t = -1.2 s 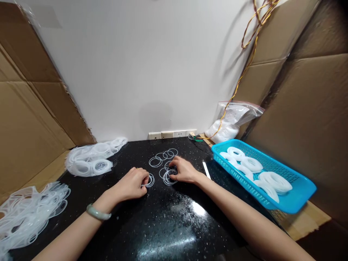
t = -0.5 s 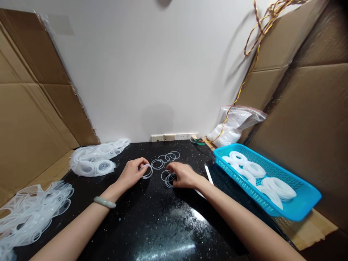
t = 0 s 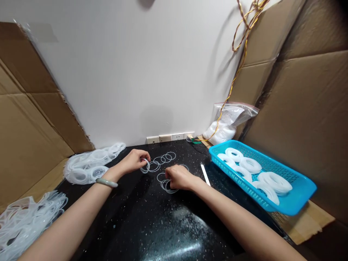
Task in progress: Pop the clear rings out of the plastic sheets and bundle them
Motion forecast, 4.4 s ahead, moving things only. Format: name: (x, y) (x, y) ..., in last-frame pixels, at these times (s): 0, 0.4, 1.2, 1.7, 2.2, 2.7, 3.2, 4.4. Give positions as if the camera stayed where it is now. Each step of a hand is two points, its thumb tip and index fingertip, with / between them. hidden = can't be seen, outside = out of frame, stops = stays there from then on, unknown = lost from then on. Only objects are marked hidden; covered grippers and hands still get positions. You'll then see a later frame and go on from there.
bundle of clear rings: (145, 166) (151, 167) (163, 161) (165, 160) (155, 155) (162, 174) (172, 175) (171, 167)
bundle of clear rings: (169, 186) (171, 184) (169, 178) (167, 180) (173, 168) (182, 174) (184, 176) (171, 167)
overlapping thin clear rings: (163, 160) (163, 160) (163, 160) (172, 155) (155, 154) hidden hidden hidden
left hand: (145, 162)/(149, 163) (153, 164)/(160, 162) (164, 158)/(168, 156) (166, 157)/(168, 157) (155, 155)/(158, 153) (171, 167)/(169, 169) (178, 170)/(177, 171) (172, 167)/(172, 157)
right hand: (173, 183)/(168, 180) (175, 181)/(171, 179) (172, 175)/(171, 173) (169, 178)/(168, 176) (176, 165)/(174, 165) (181, 171)/(179, 163) (183, 174)/(182, 171) (174, 162)/(171, 161)

